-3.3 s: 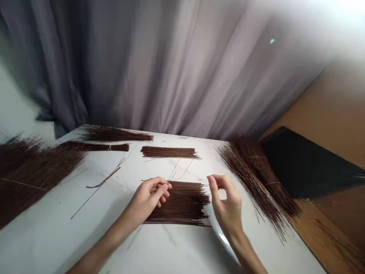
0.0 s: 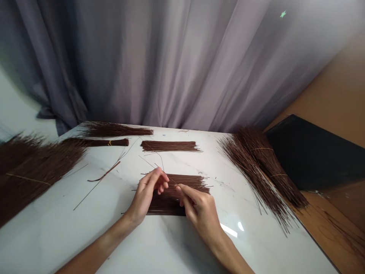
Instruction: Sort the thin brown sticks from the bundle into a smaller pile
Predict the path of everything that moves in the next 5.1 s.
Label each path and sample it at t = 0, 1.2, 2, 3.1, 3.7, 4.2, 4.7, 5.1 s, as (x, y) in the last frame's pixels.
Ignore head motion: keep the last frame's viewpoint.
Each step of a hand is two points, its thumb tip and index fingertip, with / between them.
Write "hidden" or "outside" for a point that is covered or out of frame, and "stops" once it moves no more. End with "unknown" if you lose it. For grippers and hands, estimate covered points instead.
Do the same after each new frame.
thin bent brown stick: (164, 169) (166, 170) (235, 162) hidden hidden hidden hidden hidden
thin brown stick: (155, 168) (158, 167) (237, 165) (208, 170) hidden hidden hidden hidden
left hand: (160, 168)/(168, 181) (164, 169)/(164, 174) (174, 186)/(171, 192) (177, 200)/(176, 207) (176, 198)/(176, 202) (170, 196)/(175, 202) (170, 197)/(175, 205) (176, 201)/(174, 205)
right hand: (182, 190)/(177, 200) (183, 187)/(181, 200) (240, 165)/(234, 164) (209, 173)/(207, 169) (177, 152)/(175, 148) (160, 157)/(156, 154) (159, 157)/(155, 153) (162, 152)/(162, 154)

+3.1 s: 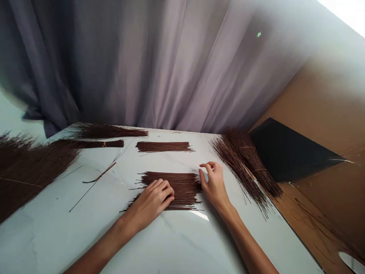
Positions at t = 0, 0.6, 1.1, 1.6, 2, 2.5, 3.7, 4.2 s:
thin brown stick: hidden hidden hidden hidden hidden (166, 190) (166, 170) (169, 174)
thin brown stick: hidden hidden hidden hidden hidden (168, 128) (162, 166) (161, 168)
left hand: (173, 195)/(172, 201) (172, 194)/(172, 198) (167, 192)/(171, 197) (167, 193)/(171, 200) (172, 196)/(170, 200) (168, 189)/(176, 189) (165, 172)/(166, 178) (169, 175)/(168, 182)
right hand: (202, 170)/(200, 166) (171, 152)/(170, 148) (156, 157)/(152, 154) (155, 157)/(150, 153) (158, 152)/(157, 154) (171, 125)/(168, 124) (173, 180)/(171, 179) (172, 181)/(176, 178)

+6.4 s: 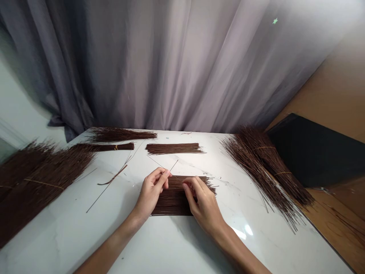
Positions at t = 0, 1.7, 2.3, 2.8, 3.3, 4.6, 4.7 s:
thin brown stick: (169, 172) (169, 170) (169, 170) (169, 170) (171, 170) (184, 186) (188, 196)
thin brown stick: (160, 165) (159, 164) (159, 165) (160, 165) (161, 164) (173, 171) (180, 174)
left hand: (170, 170)/(171, 178) (169, 170)/(171, 176) (169, 170)/(171, 177) (169, 170)/(171, 177) (171, 170)/(172, 179) (183, 186)/(181, 196) (186, 192)/(181, 203)

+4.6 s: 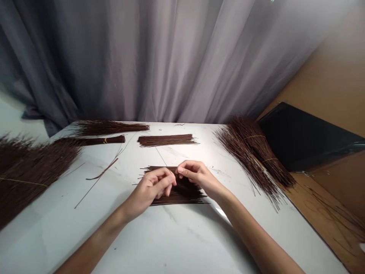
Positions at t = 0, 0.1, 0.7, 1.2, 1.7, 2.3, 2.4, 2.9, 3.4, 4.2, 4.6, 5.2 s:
thin brown stick: (176, 176) (180, 185) (176, 179) (177, 180) (177, 168) (180, 179) (180, 180) (179, 181) (174, 166) (226, 154) (255, 153) hidden
thin brown stick: (164, 162) (172, 164) (167, 163) (168, 165) (161, 165) (163, 167) (164, 166) (168, 175) (167, 170) (228, 154) (258, 156) (213, 154)
left hand: (175, 176)/(173, 186) (178, 181)/(173, 192) (175, 178)/(170, 191) (176, 180)/(173, 192) (170, 169)/(172, 183) (176, 179)/(173, 187) (176, 180)/(174, 188) (177, 183)/(173, 190) (173, 173)/(171, 180) (173, 182)/(174, 184) (171, 185)/(174, 191) (167, 177)/(169, 183)
right hand: (178, 167)/(179, 174) (179, 170)/(180, 175) (187, 179)/(182, 186) (188, 179)/(182, 184) (191, 175)/(188, 179) (194, 174)/(188, 173) (192, 175)/(182, 166) (190, 174)/(183, 175) (195, 168)/(189, 162) (227, 155)/(225, 157) (253, 153)/(254, 154) (215, 156)/(211, 156)

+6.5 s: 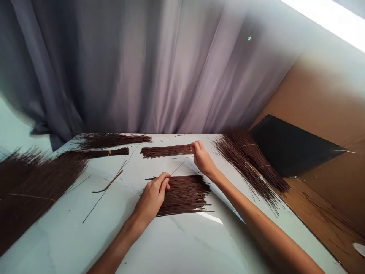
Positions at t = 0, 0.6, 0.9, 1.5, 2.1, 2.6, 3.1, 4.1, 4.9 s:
thin brown stick: (173, 173) (170, 175) (169, 176) (168, 175) (168, 174) (177, 183) (180, 188) (182, 189) (186, 184)
thin brown stick: (192, 146) (167, 170) (162, 169) (159, 170) (159, 169) (168, 173) (166, 172) (166, 175) (168, 172)
left hand: (168, 179)/(173, 181) (170, 177)/(170, 183) (170, 177)/(170, 180) (170, 175)/(169, 182) (169, 173)/(168, 182) (178, 184)/(174, 195) (177, 184)/(174, 194) (177, 184)/(176, 194) (180, 185)/(179, 190)
right hand: (193, 150)/(189, 151) (182, 179)/(178, 181) (180, 182)/(176, 185) (179, 185)/(175, 187) (177, 182)/(177, 189) (185, 185)/(183, 191) (190, 190)/(184, 196) (189, 189)/(188, 196) (198, 177)/(196, 181)

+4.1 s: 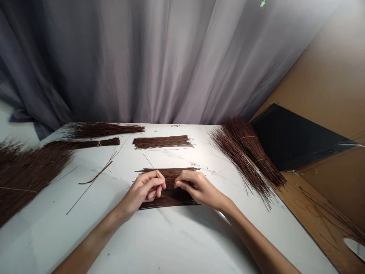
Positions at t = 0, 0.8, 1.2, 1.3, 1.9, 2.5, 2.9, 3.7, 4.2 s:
thin brown stick: (170, 183) (175, 177) (168, 174) (173, 170) (173, 176) (164, 174) (165, 175) (162, 175) (231, 154)
thin brown stick: (153, 167) (157, 165) (164, 169) (163, 174) (164, 173) (159, 164) (156, 166) (153, 166) (233, 157)
left hand: (165, 178)/(163, 188) (169, 178)/(168, 183) (169, 182)/(167, 190) (170, 183)/(167, 190) (169, 180)/(167, 187) (164, 172)/(165, 177) (161, 174)/(163, 180) (158, 168)/(158, 175) (167, 190)/(167, 193)
right hand: (178, 183)/(177, 189) (188, 171)/(187, 174) (174, 180)/(164, 173) (180, 175)/(171, 171) (186, 171)/(177, 169) (162, 187)/(162, 192) (164, 189)/(169, 197) (167, 189)/(170, 198) (232, 154)/(231, 156)

